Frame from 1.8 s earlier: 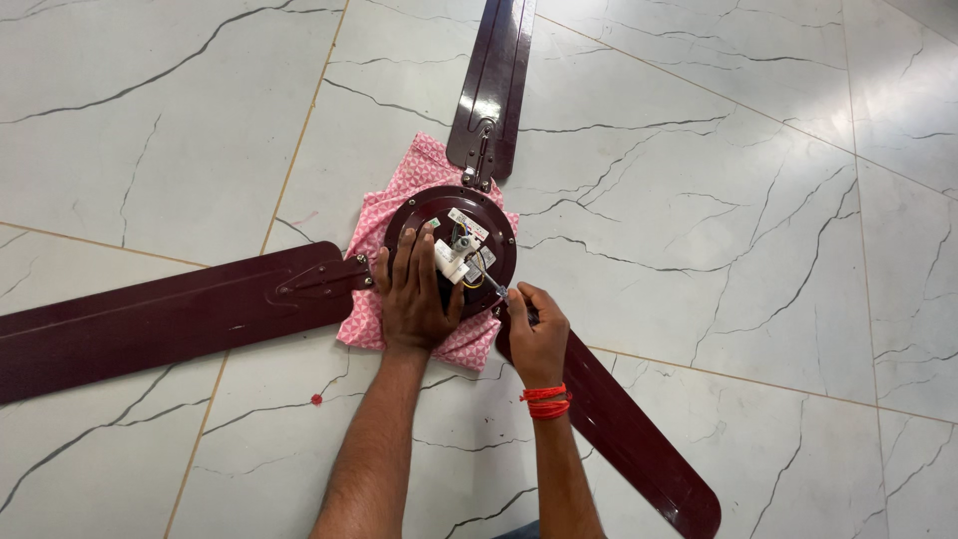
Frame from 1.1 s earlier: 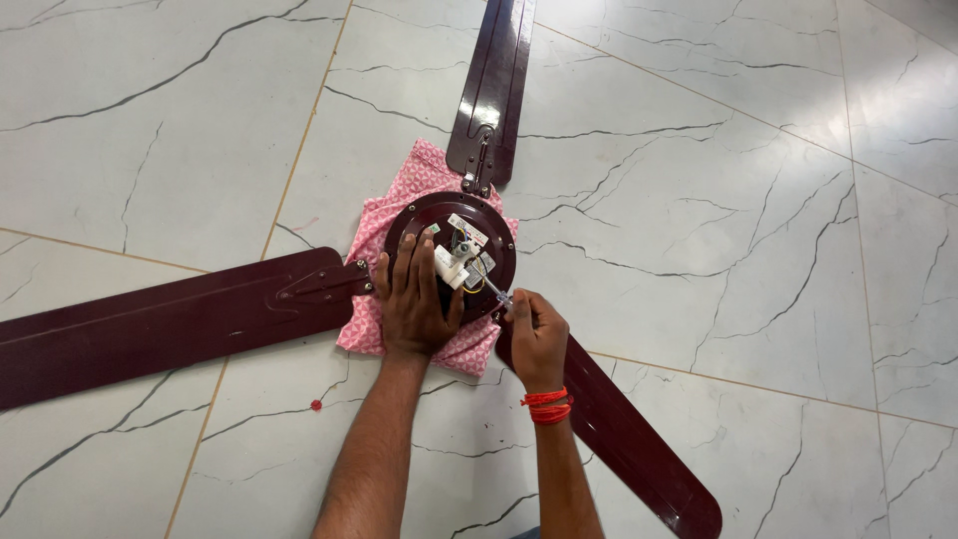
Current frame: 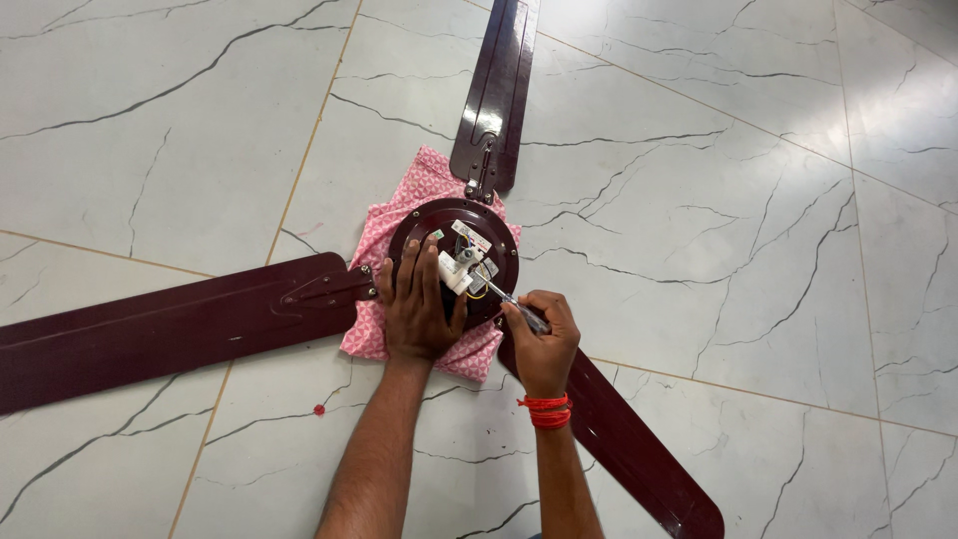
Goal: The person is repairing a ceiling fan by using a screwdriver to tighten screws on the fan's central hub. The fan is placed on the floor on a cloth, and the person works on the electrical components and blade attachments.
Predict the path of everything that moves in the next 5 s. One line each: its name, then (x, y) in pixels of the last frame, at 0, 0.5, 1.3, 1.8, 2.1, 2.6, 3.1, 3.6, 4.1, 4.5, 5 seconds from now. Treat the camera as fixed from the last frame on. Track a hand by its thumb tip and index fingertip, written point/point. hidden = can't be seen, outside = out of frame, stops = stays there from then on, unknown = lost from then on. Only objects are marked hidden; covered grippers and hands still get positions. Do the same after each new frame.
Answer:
right hand: (506, 306)/(519, 303) (507, 306)/(517, 300) (531, 304)/(543, 290) (523, 309)/(533, 295) (528, 306)/(531, 297) (520, 315)/(518, 304) (514, 303)/(512, 304) (506, 301)/(510, 301) (515, 298)/(522, 297) (510, 306)/(520, 301) (505, 303)/(520, 300)

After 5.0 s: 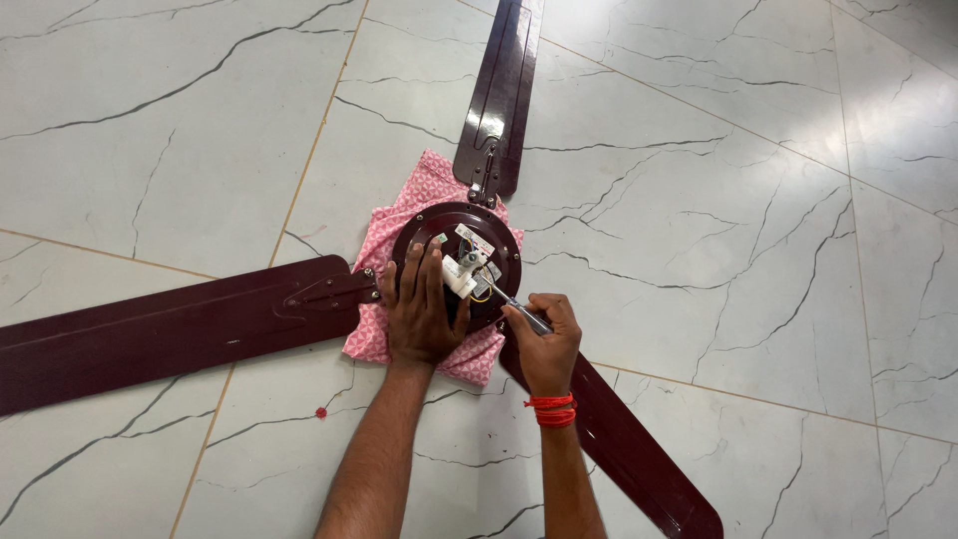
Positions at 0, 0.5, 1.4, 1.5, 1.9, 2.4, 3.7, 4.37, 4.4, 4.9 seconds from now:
screwdriver with clear handle: (513, 305) (513, 307) (506, 309) (505, 308) (509, 309) (511, 306) (556, 295) (495, 319) (494, 319) (468, 328)
left hand: (467, 295)/(434, 252) (468, 295)/(435, 251) (468, 295)/(435, 253) (468, 295)/(435, 252) (469, 296)/(432, 251) (468, 296)/(431, 250) (467, 298)/(438, 256) (462, 319)/(424, 261) (459, 322)/(420, 263) (442, 384)/(417, 314)
right hand: (508, 308)/(522, 305) (508, 310)/(520, 305) (497, 309)/(507, 308) (494, 311)/(508, 309) (514, 305)/(517, 307) (521, 306)/(523, 295) (559, 301)/(561, 299) (493, 331)/(495, 323) (493, 329)/(495, 321) (471, 344)/(480, 331)

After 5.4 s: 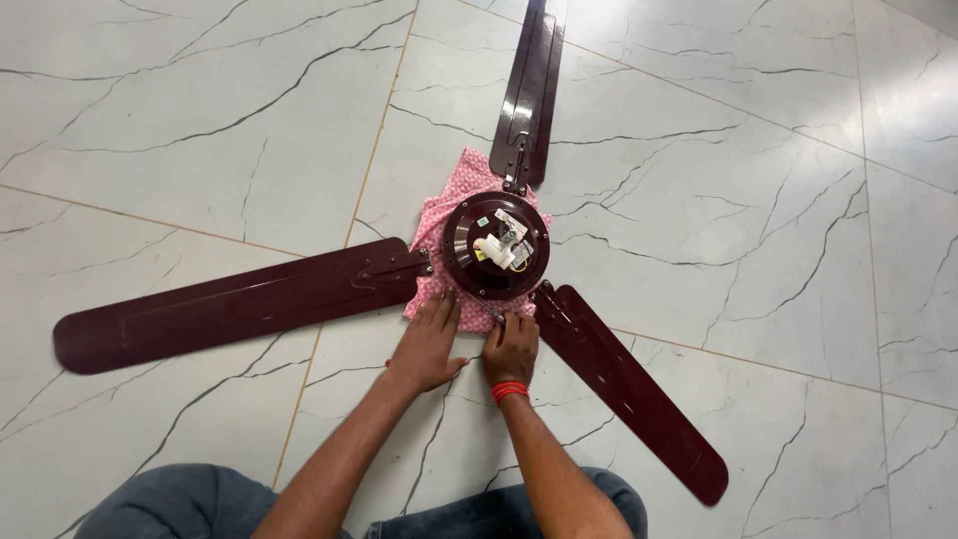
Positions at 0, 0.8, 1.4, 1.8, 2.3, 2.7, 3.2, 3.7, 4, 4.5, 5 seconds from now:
screwdriver with clear handle: (495, 316) (494, 315) (495, 319) (516, 304) (505, 298) (499, 299) (494, 296) (491, 293) (493, 294) (496, 296) (493, 321)
left hand: (467, 361)/(455, 301) (403, 321)/(397, 260) (418, 328)/(418, 269) (445, 347)/(459, 292) (444, 356)/(458, 300) (446, 355)/(463, 295) (444, 358)/(462, 291) (445, 353)/(462, 291) (445, 352)/(462, 295) (445, 353)/(463, 296) (422, 299)/(423, 262)
right hand: (498, 327)/(504, 315) (497, 329)/(505, 317) (497, 330)/(503, 319) (510, 319)/(519, 308) (504, 296)/(525, 310) (495, 300)/(520, 311) (494, 300)/(523, 311) (503, 301)/(515, 306) (503, 300)/(514, 309) (498, 295)/(518, 303) (488, 320)/(495, 324)

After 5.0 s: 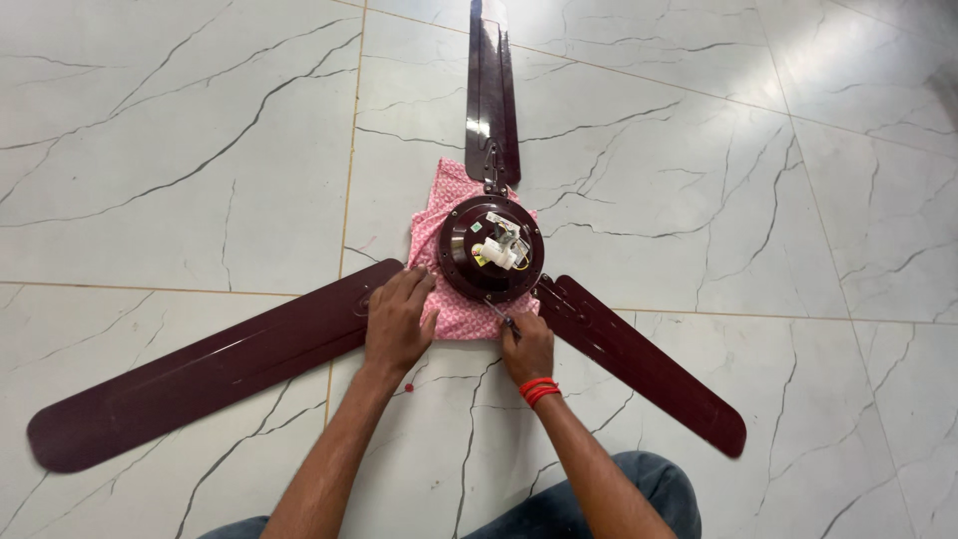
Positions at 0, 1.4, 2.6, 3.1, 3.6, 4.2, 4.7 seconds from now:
screwdriver with clear handle: (506, 320) (495, 321) (488, 329) stops
left hand: (438, 314)/(432, 277) (409, 326)/(391, 260) (417, 323)/(413, 260) stops
right hand: (502, 320)/(508, 323) (494, 325)/(500, 321) (486, 331)/(493, 329) stops

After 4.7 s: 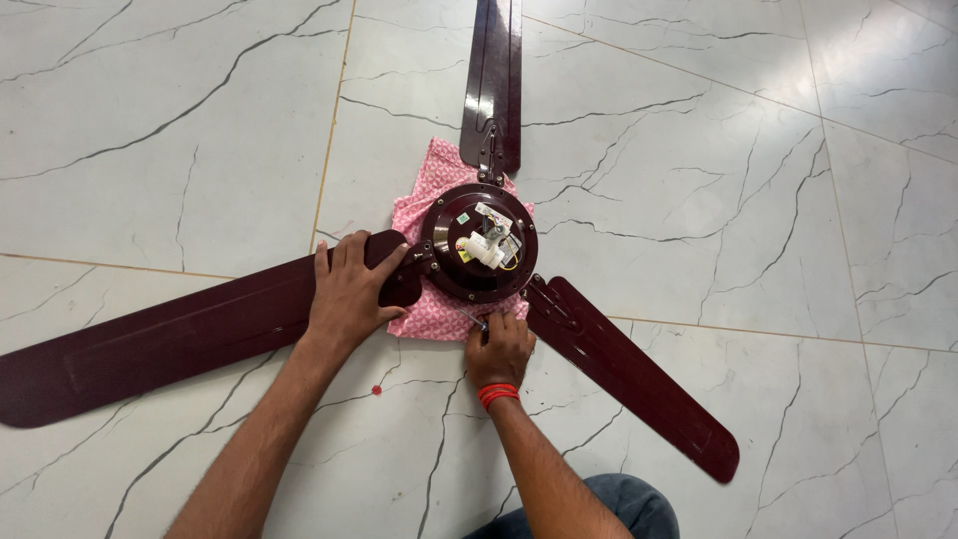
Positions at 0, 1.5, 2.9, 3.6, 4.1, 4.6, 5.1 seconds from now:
left hand: (405, 317)/(404, 248) (405, 315)/(403, 249) (415, 319)/(399, 244) (425, 255)/(420, 247) (424, 244)/(427, 245) (429, 252)/(433, 250) (432, 248)/(438, 248)

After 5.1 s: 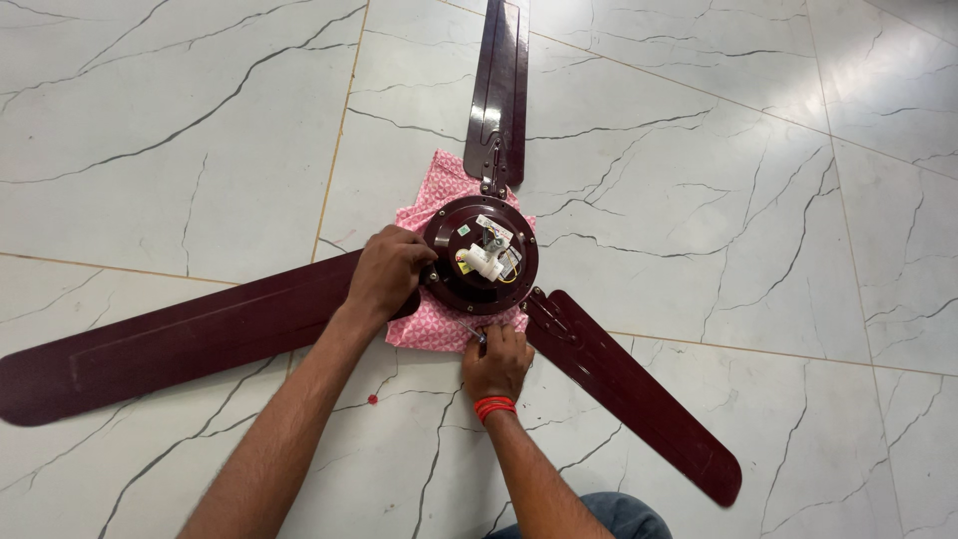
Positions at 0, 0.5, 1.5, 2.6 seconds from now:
screwdriver with clear handle: (479, 337) (480, 338) (483, 336) (485, 297)
left hand: (429, 257)/(434, 257) (422, 255)/(429, 255) (413, 353)/(404, 309) (418, 356)/(387, 309)
right hand: (476, 337)/(483, 336) (477, 338)/(485, 337) (477, 334)/(483, 335) (484, 313)/(488, 291)

